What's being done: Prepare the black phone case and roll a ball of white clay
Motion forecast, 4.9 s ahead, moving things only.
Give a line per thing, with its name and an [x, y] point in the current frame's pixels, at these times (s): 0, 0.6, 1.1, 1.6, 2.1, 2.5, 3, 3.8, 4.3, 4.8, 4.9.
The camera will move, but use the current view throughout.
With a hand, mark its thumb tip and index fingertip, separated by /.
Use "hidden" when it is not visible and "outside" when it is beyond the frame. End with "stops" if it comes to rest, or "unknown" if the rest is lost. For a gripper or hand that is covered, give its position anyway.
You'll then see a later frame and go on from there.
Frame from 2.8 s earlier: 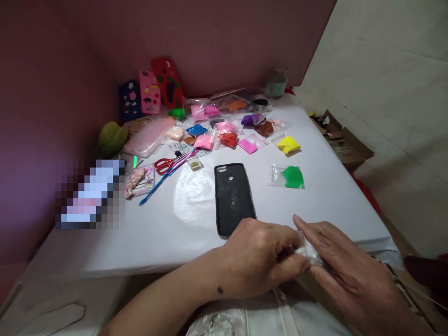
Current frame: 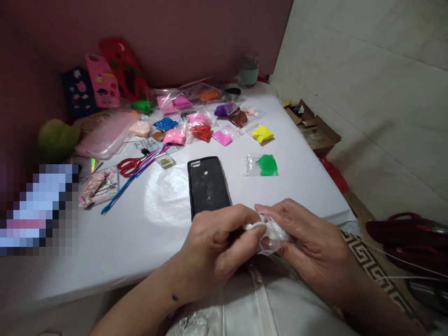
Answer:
bag of white clay: [273, 233] [271, 228] [272, 227] [269, 218] [278, 220] [273, 216] [279, 238] [292, 164] [254, 132] [239, 140] [239, 140]
piece of white clay: [255, 226] [252, 229] [256, 234] [244, 214] [257, 246] [247, 247] [248, 244] [210, 208] [192, 169] [188, 167] [187, 167]
left hand: [258, 228]/[255, 241] [246, 236]/[258, 232] [256, 235]/[249, 248] [255, 222]/[245, 235] [268, 258]/[262, 260] [257, 259]/[251, 261] [268, 251]/[267, 254] [223, 212]/[223, 223] [187, 170]/[198, 180] [189, 163]/[195, 178] [189, 165]/[193, 179]
right hand: [273, 234]/[253, 211] [278, 229]/[257, 208] [278, 227]/[257, 204] [273, 224]/[259, 202] [274, 220]/[263, 196] [270, 220]/[262, 196] [281, 220]/[269, 218] [288, 148]/[297, 145] [264, 124]/[270, 116] [259, 142]/[254, 140] [252, 162]/[245, 161]

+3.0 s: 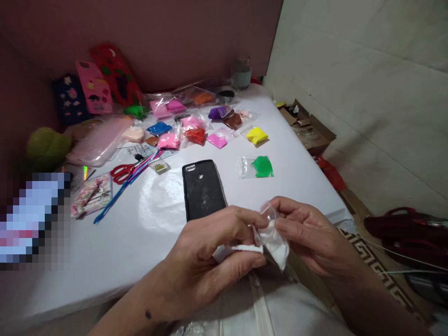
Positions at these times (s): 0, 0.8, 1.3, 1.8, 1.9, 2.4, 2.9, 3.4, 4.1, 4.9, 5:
bag of white clay: [274, 241] [286, 165] [250, 135] [238, 143] stops
piece of white clay: [242, 249] [202, 215] [183, 176] [181, 173] [180, 173] [185, 175] [187, 169] [199, 174] hidden hidden [218, 145]
small bag of green clay: [258, 167] [258, 167] [258, 167] [258, 167] [258, 169] [259, 166] [260, 163] [241, 159] hidden hidden hidden
left hand: [262, 256]/[261, 260] [216, 218]/[216, 229] [178, 177]/[190, 186] [182, 169]/[188, 183] [181, 171]/[187, 184] [185, 170]/[190, 188] [185, 173]/[195, 181] [185, 199]/[203, 176] [136, 154]/[143, 147] [161, 163]/[169, 166] [162, 164]/[169, 166]
right hand: [274, 224]/[264, 221] [281, 150]/[290, 147] [257, 126]/[263, 119] [253, 144]/[248, 143] [247, 164]/[239, 163] [242, 175]/[240, 173] [250, 161]/[247, 159] [193, 182]/[183, 168] [198, 133]/[203, 134] [211, 143]/[207, 137] [212, 141]/[210, 138]

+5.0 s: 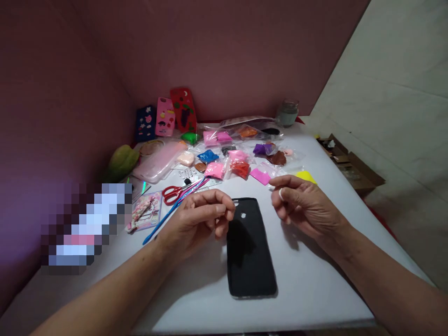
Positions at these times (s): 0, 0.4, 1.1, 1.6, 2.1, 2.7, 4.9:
piece of white clay: [281, 194] [282, 192] [291, 186] [289, 185] [288, 184] [284, 187] hidden
left hand: [231, 209]/[234, 210] [231, 211]/[234, 212] [231, 207]/[228, 223] [254, 319]/[231, 292] [254, 306]/[235, 292] [256, 286]/[240, 282] unknown
right hand: [277, 190]/[271, 183] [278, 194]/[273, 182] [291, 180]/[286, 184] [290, 183]/[286, 184] [289, 177]/[282, 186] [282, 187]/[279, 178] [340, 246]/[295, 222]

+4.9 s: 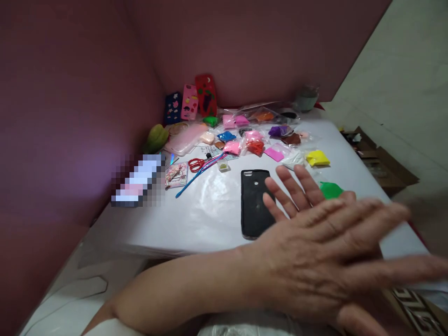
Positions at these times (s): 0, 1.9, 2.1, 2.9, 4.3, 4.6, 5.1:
piece of white clay: hidden hidden hidden [305, 231] [272, 187] [267, 184] [266, 188]
left hand: outside [428, 274]/[364, 161] [358, 193]/[326, 138] [332, 176]/[318, 133] [282, 193]/[275, 173] [272, 186]/[266, 186] [272, 188]/[265, 192]

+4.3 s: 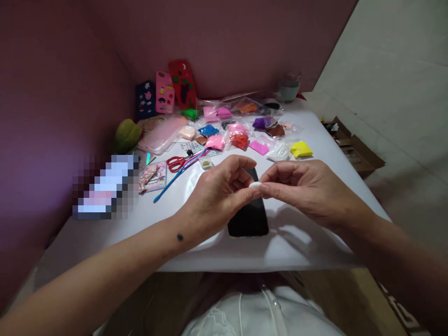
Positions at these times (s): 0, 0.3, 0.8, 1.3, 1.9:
left hand: [266, 192]/[258, 171] [256, 184]/[250, 185] [256, 187]/[250, 191] [254, 190]/[247, 197] [252, 187]/[248, 195]
right hand: [255, 186]/[260, 193] [251, 183]/[256, 187] [248, 191]/[252, 191] [247, 188]/[250, 187] [245, 187]/[249, 184]

